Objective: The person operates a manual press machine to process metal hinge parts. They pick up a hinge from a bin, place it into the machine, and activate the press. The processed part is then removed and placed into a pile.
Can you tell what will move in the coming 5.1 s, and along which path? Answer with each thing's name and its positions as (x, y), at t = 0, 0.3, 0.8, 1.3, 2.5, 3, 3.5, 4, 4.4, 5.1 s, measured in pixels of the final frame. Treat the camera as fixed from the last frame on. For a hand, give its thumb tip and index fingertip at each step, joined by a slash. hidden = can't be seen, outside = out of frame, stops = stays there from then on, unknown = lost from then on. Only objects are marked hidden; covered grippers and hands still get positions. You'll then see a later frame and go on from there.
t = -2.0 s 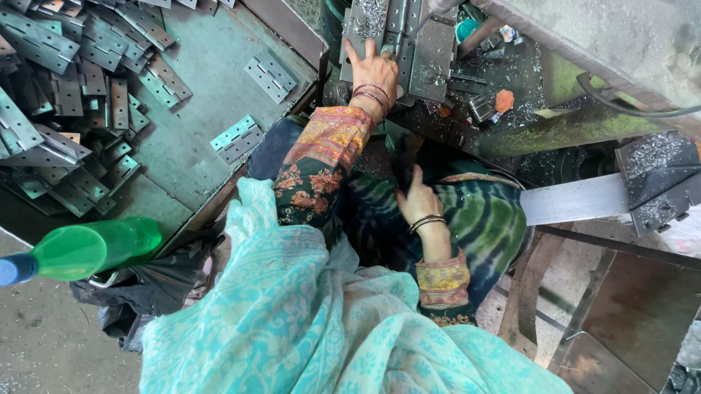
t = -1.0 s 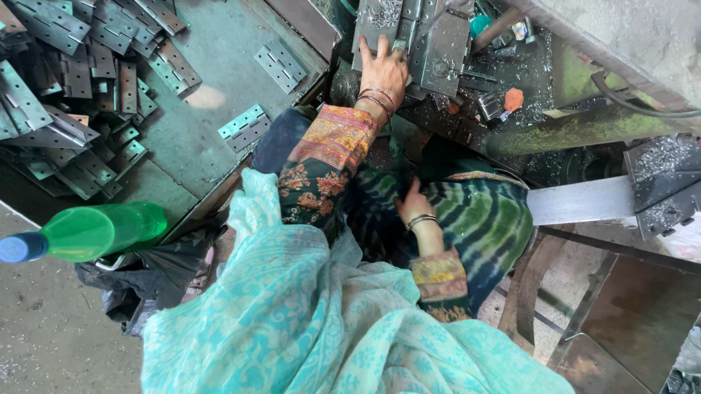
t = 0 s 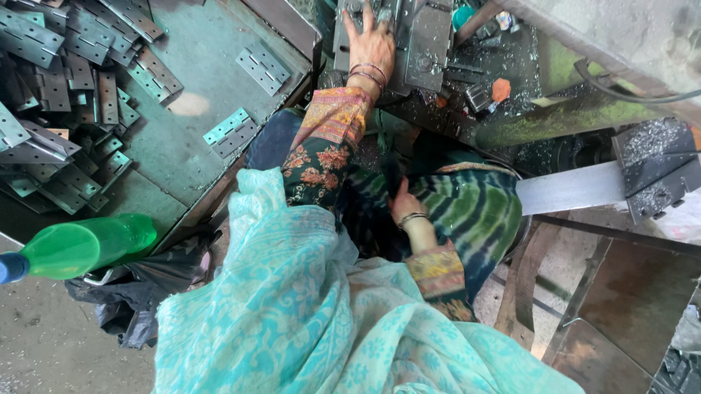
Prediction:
press lever with black wrapped handle: (393, 177) (392, 175) (389, 179) (402, 166) (399, 149) (399, 149) (394, 177) (405, 167) (394, 175) (401, 168)
steel hinge: (394, 13) (388, 14) (393, 17) (387, 48) (418, 59) (388, 53) (388, 43) (393, 36) (391, 30) (395, 17)
left hand: (385, 41)/(384, 31) (381, 56)/(379, 46) (383, 51)/(381, 42) (378, 84)/(372, 80) (382, 66)/(365, 40) (381, 89)/(377, 80) (383, 74)/(380, 69) (386, 67)/(384, 59) (383, 61)/(380, 54) (386, 63)/(382, 52)
right hand: (388, 194)/(408, 172) (389, 194)/(410, 171) (378, 197)/(399, 178) (398, 186)/(418, 166) (432, 89)/(441, 81) (399, 111)/(399, 89) (389, 194)/(406, 176) (402, 190)/(422, 173) (390, 195)/(409, 179) (397, 192)/(416, 179)

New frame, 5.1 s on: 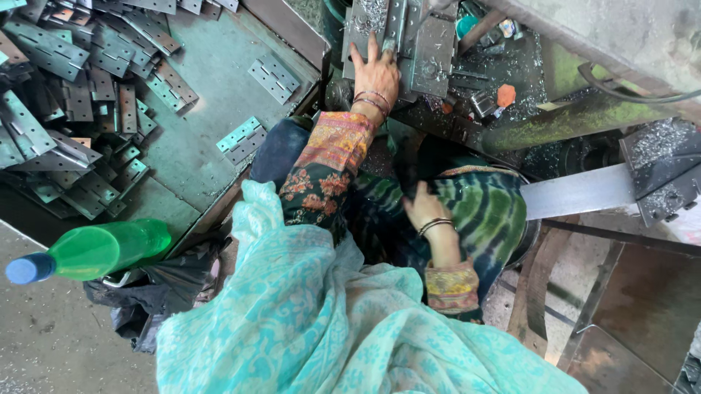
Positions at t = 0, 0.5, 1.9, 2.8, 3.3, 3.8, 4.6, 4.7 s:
press lever with black wrapped handle: (409, 175) (397, 184) (402, 164) (404, 172) (404, 174) (398, 181) (395, 179) (404, 175)
steel hinge: (241, 140) (241, 140) (246, 73) (389, 33) (388, 33) (394, 42) stops
left hand: (392, 73)/(389, 63) (395, 62)/(390, 47) (255, 82)/(236, 56) (388, 80)/(389, 65) (384, 78)/(380, 67) (387, 72)/(388, 61) (387, 66)/(388, 55) (385, 63)/(386, 55)
right hand: (405, 199)/(423, 185) (395, 201)/(412, 187) (405, 182)/(416, 170) (401, 196)/(418, 180) (402, 198)/(422, 182) (392, 199)/(412, 189) (392, 199)/(412, 186) (399, 196)/(420, 185)

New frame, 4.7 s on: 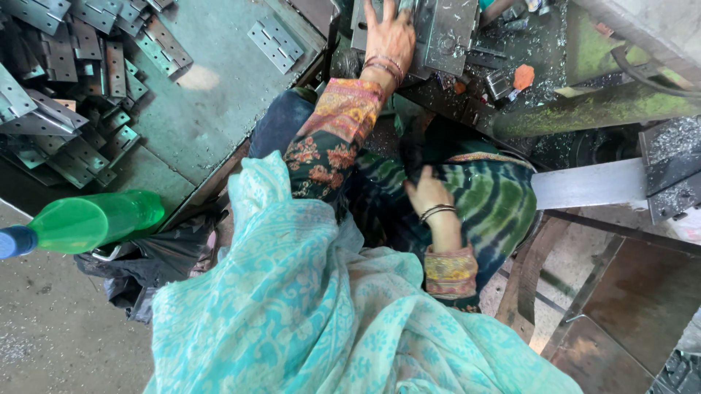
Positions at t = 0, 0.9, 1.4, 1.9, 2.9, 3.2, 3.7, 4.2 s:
press lever with black wrapped handle: (412, 160) (414, 162) (411, 160) (417, 159) (417, 145) (417, 145) (407, 165) (415, 158)
steel hinge: (416, 11) (418, 14) (414, 2) (404, 55) (423, 54) (409, 41) (408, 30) (411, 17)
left hand: (400, 37)/(401, 27) (405, 31)/(407, 20) (402, 33)/(401, 23) (390, 84)/(392, 66) (382, 48)/(379, 8) (401, 77)/(395, 51) (395, 60)/(393, 50) (402, 51)/(401, 43)
right hand: (406, 181)/(428, 170) (406, 186)/(427, 171) (404, 182)/(424, 171) (408, 172)/(426, 163) (439, 78)/(448, 63) (413, 90)/(415, 65) (397, 185)/(421, 165) (410, 183)/(432, 163)

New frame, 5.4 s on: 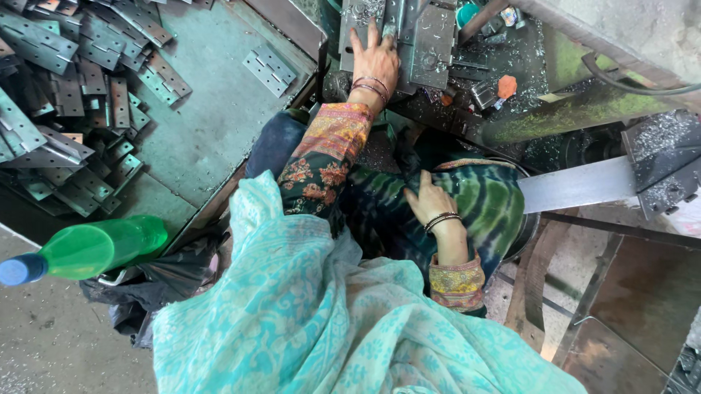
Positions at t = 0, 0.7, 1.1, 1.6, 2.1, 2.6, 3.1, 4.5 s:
press lever with black wrapped handle: (411, 170) (404, 160) (408, 155) (407, 155) (405, 157) (408, 156) (408, 162) (396, 175)
steel hinge: (401, 20) (395, 11) (395, 11) (395, 11) (395, 11) (396, 6) hidden hidden
steel hinge: (269, 70) (269, 70) (272, 66) (260, 82) (326, 37) (391, 61) (390, 45) (394, 11)
left hand: (394, 60)/(388, 52) (366, 33)/(353, 22) (268, 66)/(250, 45) (251, 78)/(235, 64) (312, 43)/(325, 27) (389, 94)/(400, 75) (385, 93)/(390, 77) (390, 51)/(386, 46)
right hand: (408, 194)/(427, 180) (403, 184)/(418, 164) (410, 177)/(423, 158) (409, 175)/(419, 157) (406, 178)/(417, 162) (407, 176)/(418, 159) (405, 178)/(423, 160) (394, 191)/(414, 179)

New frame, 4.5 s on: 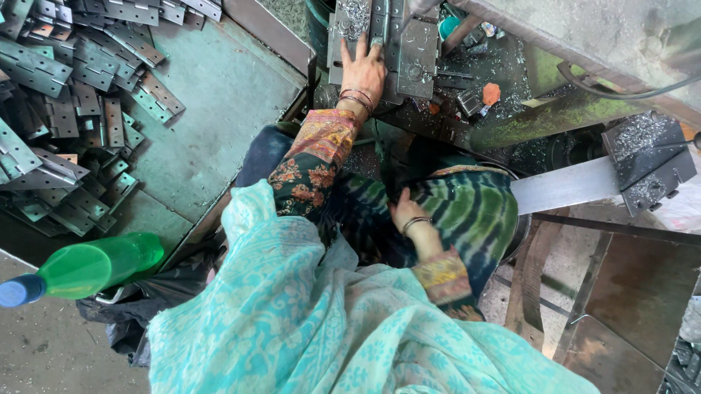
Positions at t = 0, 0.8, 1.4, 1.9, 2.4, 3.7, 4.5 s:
press lever with black wrapped handle: (392, 184) (390, 186) (395, 186) (404, 173) (398, 183) (405, 174) (405, 172)
steel hinge: (386, 26) (386, 35) (390, 34) (387, 33) (393, 32) (384, 82) (387, 77)
left hand: (383, 64)/(379, 59) (381, 75)/(377, 73) (387, 57)/(383, 54) (380, 75)/(375, 64) (388, 66)/(383, 58) (375, 110)/(375, 98) (377, 102)/(379, 87)
right hand: (391, 199)/(410, 187) (387, 201)/(407, 186) (391, 201)/(411, 190) (404, 197)/(423, 188) (394, 202)/(413, 192) (399, 188)/(415, 179) (399, 186)/(412, 179)

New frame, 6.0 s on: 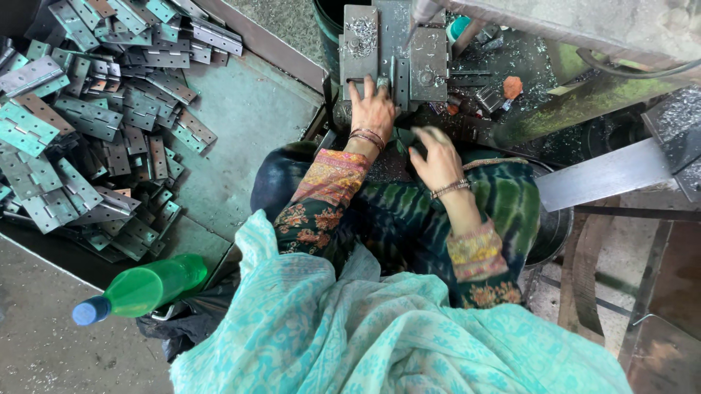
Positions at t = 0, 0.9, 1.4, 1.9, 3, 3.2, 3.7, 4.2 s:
press lever with black wrapped handle: (417, 172) (413, 194) (412, 198) (426, 185) (422, 184) (422, 172) (421, 164) (418, 164)
steel hinge: (393, 83) (391, 70) (390, 64) (395, 50) (391, 28) (373, 33) (379, 30) (379, 30)
steel hinge: (193, 131) (193, 131) (193, 131) (193, 131) (193, 131) (193, 131) (189, 125) (244, 176)
left hand: (391, 109)/(385, 105) (389, 95)/(382, 93) (389, 93)/(385, 85) (390, 78)/(388, 75) (395, 78)/(390, 66) (370, 70)/(366, 55) (227, 136)/(203, 126) (254, 190)/(249, 187)
right hand: (412, 150)/(415, 128) (409, 212)/(427, 200) (409, 216)/(427, 203) (426, 208)/(444, 199) (422, 208)/(439, 196) (429, 194)/(438, 170) (436, 182)/(439, 162) (431, 179)/(433, 162)

